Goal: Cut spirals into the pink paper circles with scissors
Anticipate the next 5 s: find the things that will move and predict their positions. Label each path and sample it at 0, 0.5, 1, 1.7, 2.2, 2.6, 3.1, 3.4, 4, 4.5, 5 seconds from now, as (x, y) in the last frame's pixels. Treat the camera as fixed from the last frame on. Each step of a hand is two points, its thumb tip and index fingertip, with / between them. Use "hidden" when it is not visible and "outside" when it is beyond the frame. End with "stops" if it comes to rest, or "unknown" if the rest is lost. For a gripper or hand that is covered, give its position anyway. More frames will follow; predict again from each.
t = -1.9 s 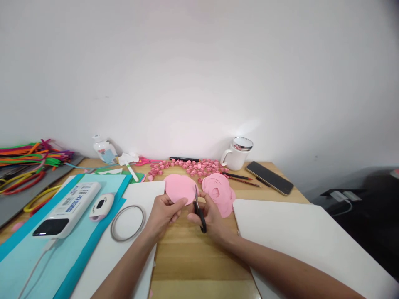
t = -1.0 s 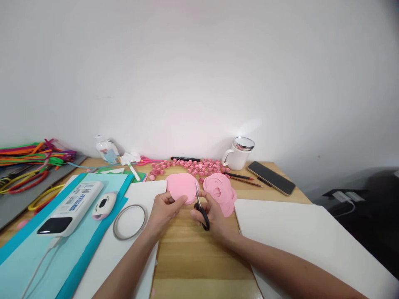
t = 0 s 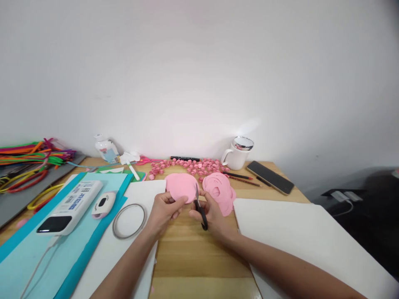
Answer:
right hand: (188, 215)/(197, 199) (189, 212)/(196, 199) (188, 215)/(194, 202) (188, 214)/(195, 207) (188, 213)/(193, 207) (189, 214)/(194, 209) (188, 215)/(195, 206) stops

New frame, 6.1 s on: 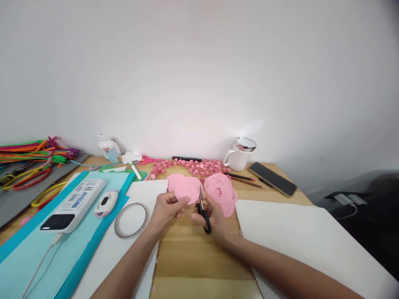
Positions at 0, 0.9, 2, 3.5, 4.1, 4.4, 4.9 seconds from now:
left hand: (191, 198)/(183, 209) (188, 195)/(183, 206) (189, 195)/(181, 207) (185, 191)/(181, 202) (191, 199)/(183, 210) stops

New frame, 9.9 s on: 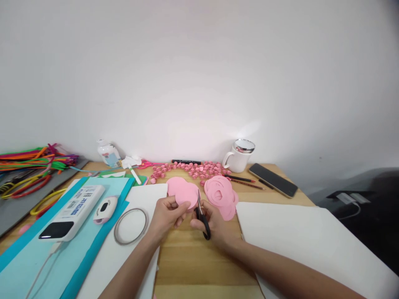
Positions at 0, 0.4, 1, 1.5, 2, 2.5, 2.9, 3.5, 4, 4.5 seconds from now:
left hand: (192, 202)/(186, 212) (191, 201)/(185, 210) (187, 197)/(182, 209) (190, 201)/(183, 212) (184, 195)/(180, 206) (192, 203)/(183, 215) (191, 203)/(185, 213) (188, 198)/(183, 207) (192, 202)/(185, 214) (191, 201)/(184, 211)

